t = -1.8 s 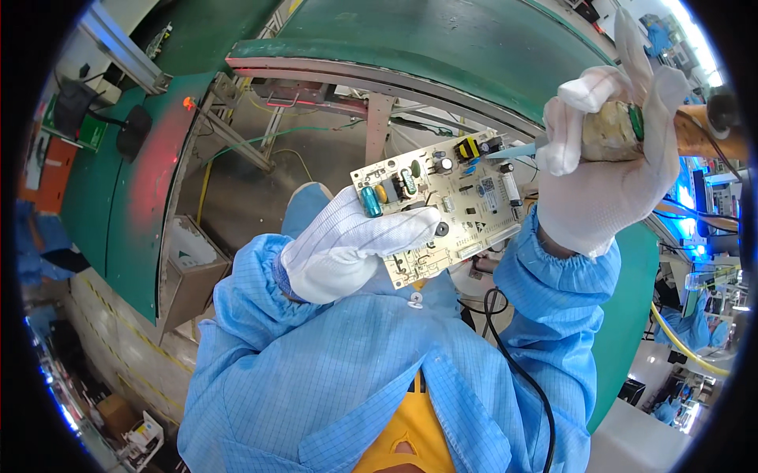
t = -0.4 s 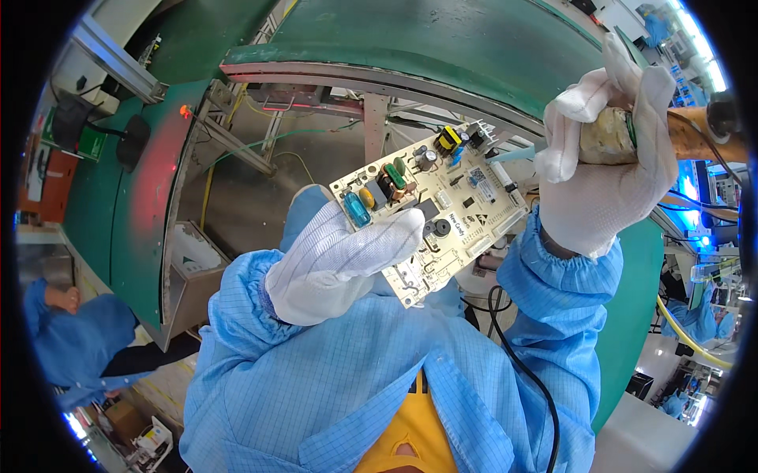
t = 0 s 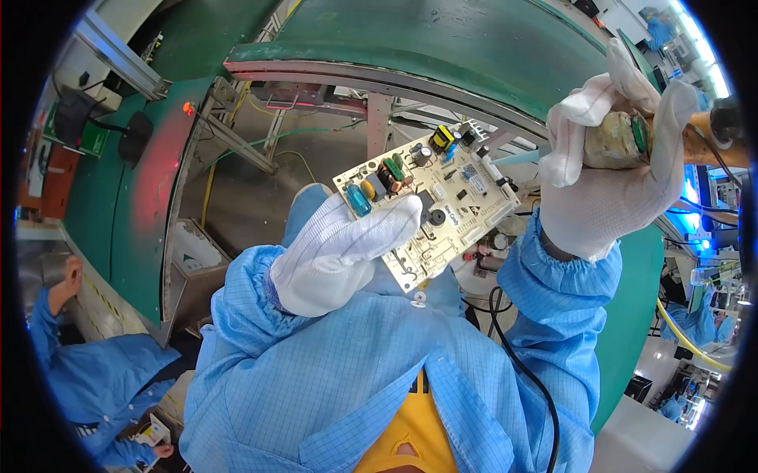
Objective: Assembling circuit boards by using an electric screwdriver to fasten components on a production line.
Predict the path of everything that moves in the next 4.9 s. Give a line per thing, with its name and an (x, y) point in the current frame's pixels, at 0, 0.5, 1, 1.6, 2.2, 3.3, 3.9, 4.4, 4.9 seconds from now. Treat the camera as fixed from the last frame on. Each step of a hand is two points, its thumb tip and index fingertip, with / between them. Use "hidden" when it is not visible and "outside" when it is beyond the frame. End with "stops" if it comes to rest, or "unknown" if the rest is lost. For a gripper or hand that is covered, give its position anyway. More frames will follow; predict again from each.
cream circuit board with green underside: (426, 206) (415, 192) (416, 194) (416, 199) (323, 137) hidden (172, 43) stops
left hand: (391, 238)/(417, 212) (340, 200)/(396, 165) (370, 191)/(403, 162) (378, 201)/(405, 177) (332, 165)/(353, 143) (200, 28)/(195, 24) (479, 55)/(458, 25) (469, 56)/(445, 38) (460, 55)/(437, 46)
right hand: (686, 115)/(618, 34) (685, 137)/(619, 69) (651, 115)/(598, 58) (673, 126)/(602, 62) (665, 124)/(612, 68) (545, 75)/(553, 67) (605, 112)/(612, 94) (636, 142)/(640, 121) (617, 93)/(625, 93)

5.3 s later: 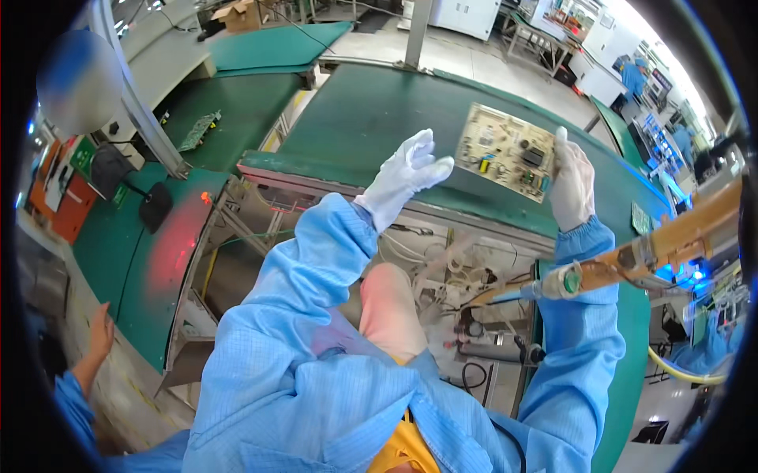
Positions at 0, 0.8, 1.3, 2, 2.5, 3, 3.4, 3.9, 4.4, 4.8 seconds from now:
hanging orange dispenser tool with blue nozzle: (598, 271) (598, 271) (598, 271) (598, 271) (598, 271) (598, 271) (598, 271) (604, 244) (552, 223) (538, 245)
cream circuit board with green underside: (507, 151) (455, 182) (291, 227) (159, 237) (152, 233) (147, 217) (223, 223) (347, 251) (385, 279) (414, 305)
left hand: (440, 165)/(433, 141) (463, 231)/(463, 203) (289, 261)/(300, 224) (154, 255)/(165, 238) (146, 244)/(155, 228) (134, 228)/(143, 218) (217, 243)/(230, 225) (346, 272)/(363, 246) (387, 304)/(401, 271) (406, 333)/(421, 307)
right hand: (562, 138)/(550, 151) (484, 244)/(480, 241) (551, 197)/(554, 190) (556, 197)/(556, 189) (553, 196)/(555, 188) (569, 191)/(565, 180) (667, 242)/(651, 196) (597, 220)/(581, 165) (567, 185)/(525, 126) (552, 206)/(522, 135)

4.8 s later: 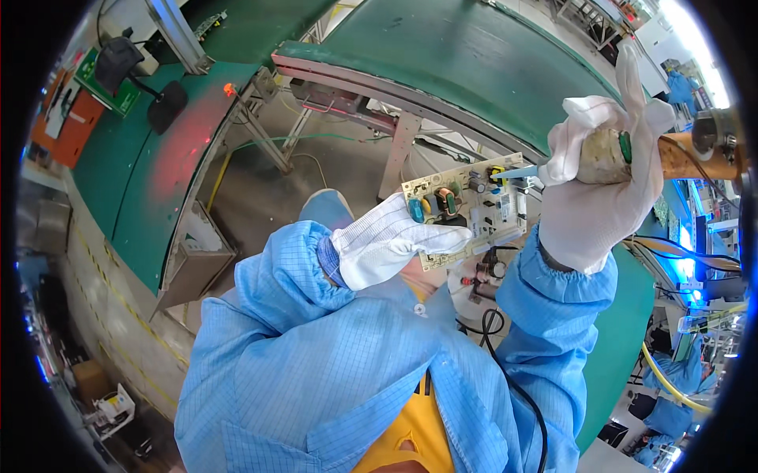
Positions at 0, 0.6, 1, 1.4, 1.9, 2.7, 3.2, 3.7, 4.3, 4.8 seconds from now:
hanging orange dispenser tool with blue nozzle: (630, 155) (613, 170) (614, 175) (618, 164) (617, 160) (622, 168) (620, 172) (624, 172) (626, 178) (628, 177)
cream circuit board with green underside: (467, 209) (471, 218) (464, 214) (457, 210) (460, 218) (457, 216) (451, 223) (446, 216) (441, 203) (444, 201)
left hand: (458, 238)/(470, 215) (475, 249)/(486, 215) (462, 239)/(473, 210) (445, 231)/(462, 211) (449, 237)/(468, 211) (441, 231)/(458, 202) (425, 243)/(438, 209) (421, 258)/(442, 216) (424, 232)/(431, 195) (427, 224)/(440, 195)
right hand: (645, 124)/(616, 60) (642, 136)/(618, 69) (640, 152)/(621, 87) (640, 140)/(621, 86) (619, 123)/(609, 73) (603, 131)/(604, 86) (598, 132)/(604, 103) (637, 135)/(604, 89) (642, 158)/(610, 108) (639, 160)/(618, 117)

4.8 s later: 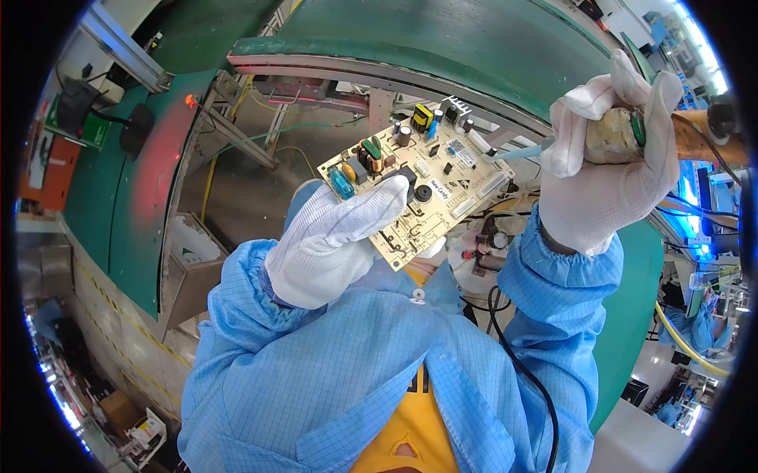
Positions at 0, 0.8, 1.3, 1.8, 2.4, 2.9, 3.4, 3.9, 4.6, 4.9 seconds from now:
hanging orange dispenser tool with blue nozzle: (636, 135) (690, 229) stops
cream circuit board with green underside: (417, 186) (354, 122) (230, 12) (213, 23) (187, 35) stops
cream circuit board with green underside: hidden hidden (654, 144) (654, 144) (654, 144) (650, 143) (645, 117) (577, 63) (564, 33) (550, 35)
left hand: (403, 213)/(417, 176) (328, 158)/(342, 113) (226, 20)/(212, 19) (202, 28)/(199, 12) (499, 72)/(488, 38) (498, 74)/(487, 45) (499, 74)/(485, 47) (532, 110)/(502, 60) (555, 86)/(547, 70) (529, 81)/(533, 68)
right hand: (648, 114)/(616, 64) (692, 111)/(624, 46) (556, 88)/(564, 74) (554, 93)/(561, 85) (608, 109)/(622, 101) (643, 154)/(650, 153) (642, 115)/(647, 115) (617, 83)/(588, 74) (542, 98)/(545, 75) (513, 121)/(518, 105)

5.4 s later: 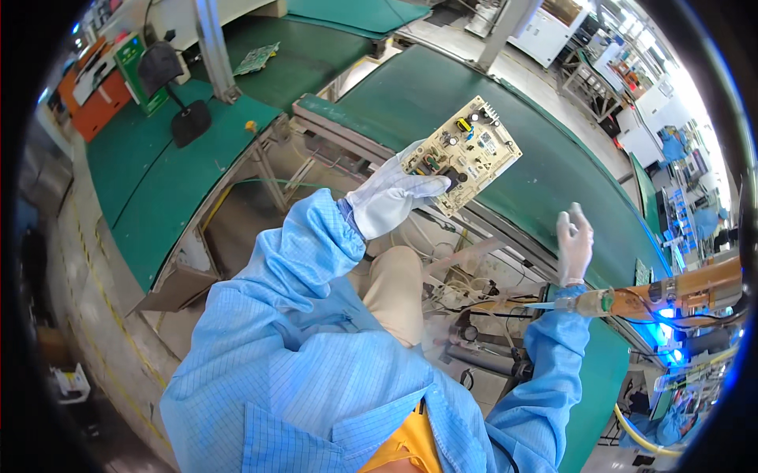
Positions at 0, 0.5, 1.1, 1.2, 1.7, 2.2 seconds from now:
cream circuit board with green underside: (463, 156) (313, 157) (178, 148) (178, 146) (179, 130) (219, 138)
left hand: (445, 182)/(452, 148) (327, 172)/(350, 144) (180, 154)/(193, 136) (179, 152)/(191, 135) (163, 143)/(169, 133) (223, 136)/(238, 115)
right hand: (564, 215)/(576, 206) (560, 225)/(555, 206) (560, 214)/(565, 204) (559, 213)/(564, 203) (564, 211)/(572, 203) (634, 320)/(653, 254)

